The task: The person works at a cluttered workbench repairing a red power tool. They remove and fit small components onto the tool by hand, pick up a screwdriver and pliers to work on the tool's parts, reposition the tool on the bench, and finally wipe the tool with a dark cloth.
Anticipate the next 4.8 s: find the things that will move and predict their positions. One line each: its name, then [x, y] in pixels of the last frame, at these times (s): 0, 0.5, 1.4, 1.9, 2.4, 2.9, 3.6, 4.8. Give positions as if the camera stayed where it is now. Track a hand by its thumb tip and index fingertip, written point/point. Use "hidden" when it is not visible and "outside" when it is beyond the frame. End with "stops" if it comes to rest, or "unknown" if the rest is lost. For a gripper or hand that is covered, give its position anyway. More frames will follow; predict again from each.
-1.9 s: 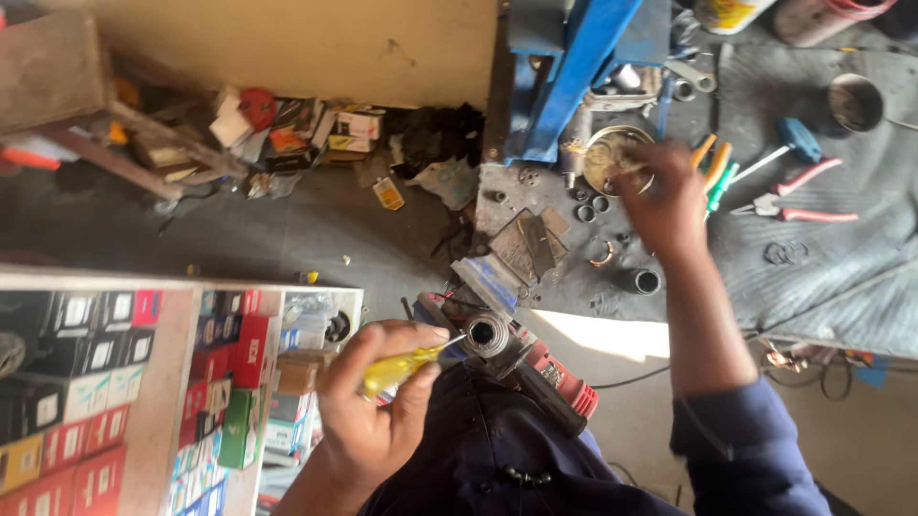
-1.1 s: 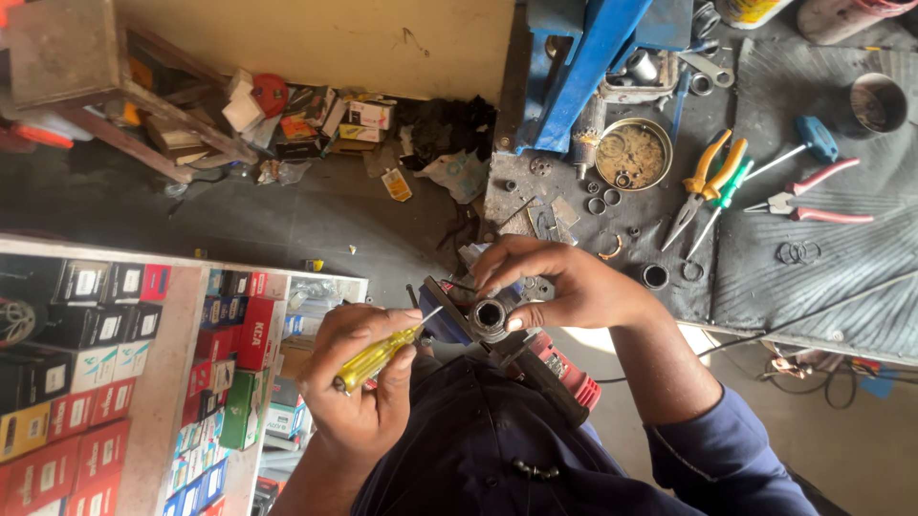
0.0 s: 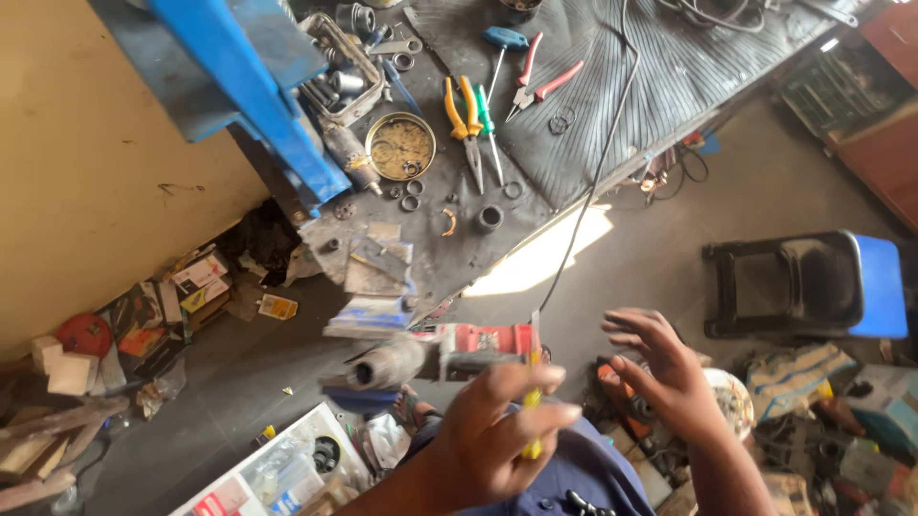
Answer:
yellow-handled screwdriver: [534, 384] [622, 280] [540, 183] [542, 151] [523, 118] [539, 129] stops
left hand: [548, 420]/[564, 410] [639, 317]/[644, 290] [589, 217]/[573, 194] [569, 185]/[567, 171] [551, 160]/[551, 137] [653, 98]/[660, 80] [831, 110]/[847, 99] outside
right hand: [614, 362]/[612, 319] [699, 293]/[688, 272] [622, 178]/[605, 161] [611, 119]/[595, 92] [644, 75]/[630, 48] [700, 84]/[693, 48] [917, 122]/outside outside

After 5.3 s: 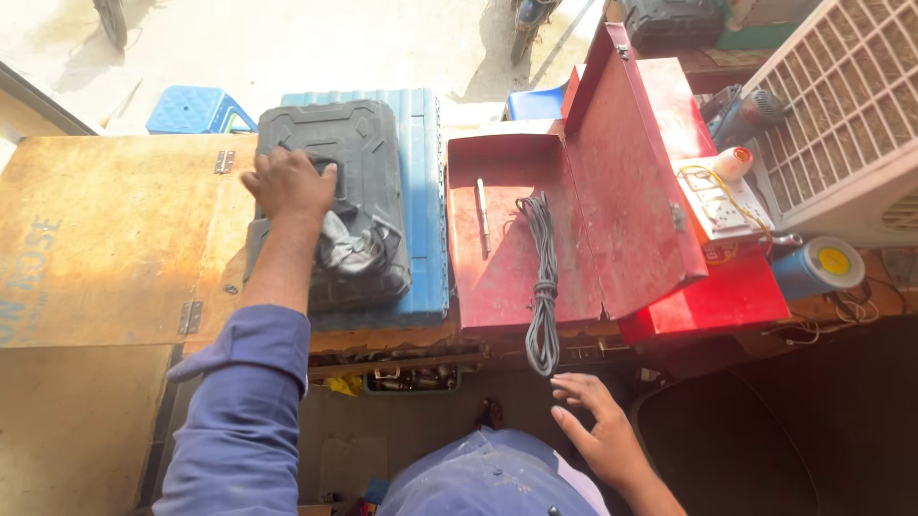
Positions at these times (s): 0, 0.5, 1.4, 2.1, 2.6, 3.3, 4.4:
dark cloth: [318, 175] [342, 61] outside outside hidden hidden hidden
left hand: [344, 164]/[308, 157] [292, 112]/[301, 110] outside outside outside unknown
right hand: [556, 415]/[553, 383] [539, 335]/[538, 306] outside outside outside unknown

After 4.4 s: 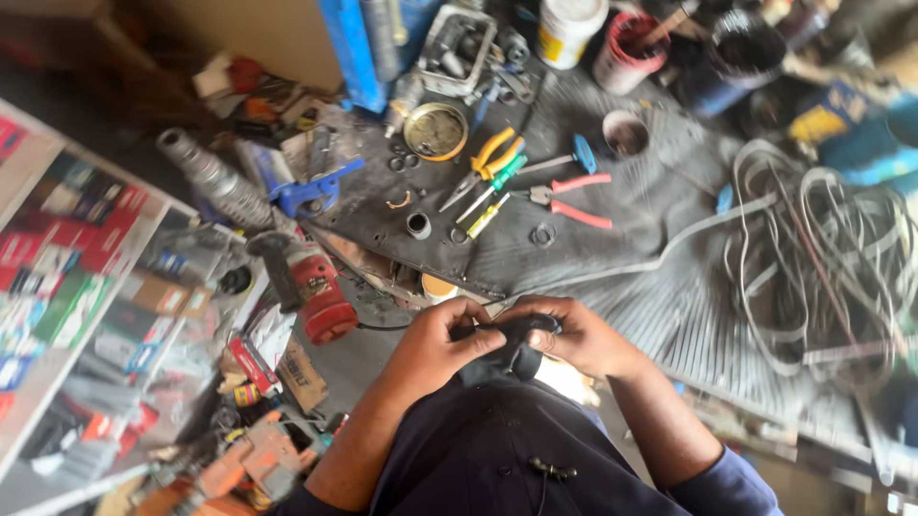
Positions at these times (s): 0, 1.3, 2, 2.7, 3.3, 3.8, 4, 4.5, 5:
dark cloth: [505, 348] [500, 360] [468, 395] [453, 385] [470, 400] [509, 434] [540, 439] [608, 443] [660, 470]
left hand: [497, 336]/[486, 330] [402, 306]/[388, 320] [466, 353]/[458, 353] [440, 351]/[430, 358] [457, 387]/[452, 376] [508, 415]/[504, 401] [536, 424]/[522, 409] [611, 411]/[603, 419] [644, 456]/[612, 450]
right hand: [520, 343]/[501, 323] [642, 359]/[622, 370] [490, 427]/[493, 372] [480, 383]/[481, 365] [491, 397]/[495, 385] [521, 412]/[518, 410] [534, 424]/[540, 414] [615, 407]/[601, 417] [626, 433]/[627, 432]

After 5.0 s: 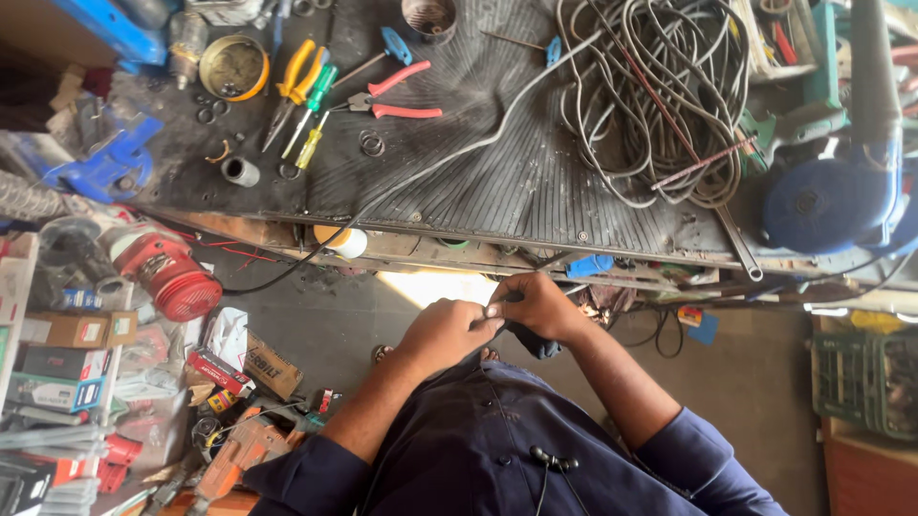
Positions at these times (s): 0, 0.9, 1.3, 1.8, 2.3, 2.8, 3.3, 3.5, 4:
dark cloth: [519, 330] [470, 334] [384, 267] [268, 240] [204, 243] [195, 257] [211, 245] [222, 242] [200, 289]
left hand: [502, 322]/[480, 327] [468, 356]/[455, 324] [386, 284]/[397, 270] [305, 281]/[311, 255] [210, 240]/[208, 217] [191, 237]/[195, 214] [205, 221]/[212, 203] [210, 220]/[219, 203] [186, 318]/[204, 318]
right hand: [474, 304]/[480, 305] [477, 336]/[491, 322] [398, 274]/[397, 242] [261, 202]/[265, 225] [210, 182]/[214, 172] [193, 177]/[200, 165] [196, 180]/[201, 166] [208, 180]/[209, 168] [215, 257]/[213, 242]

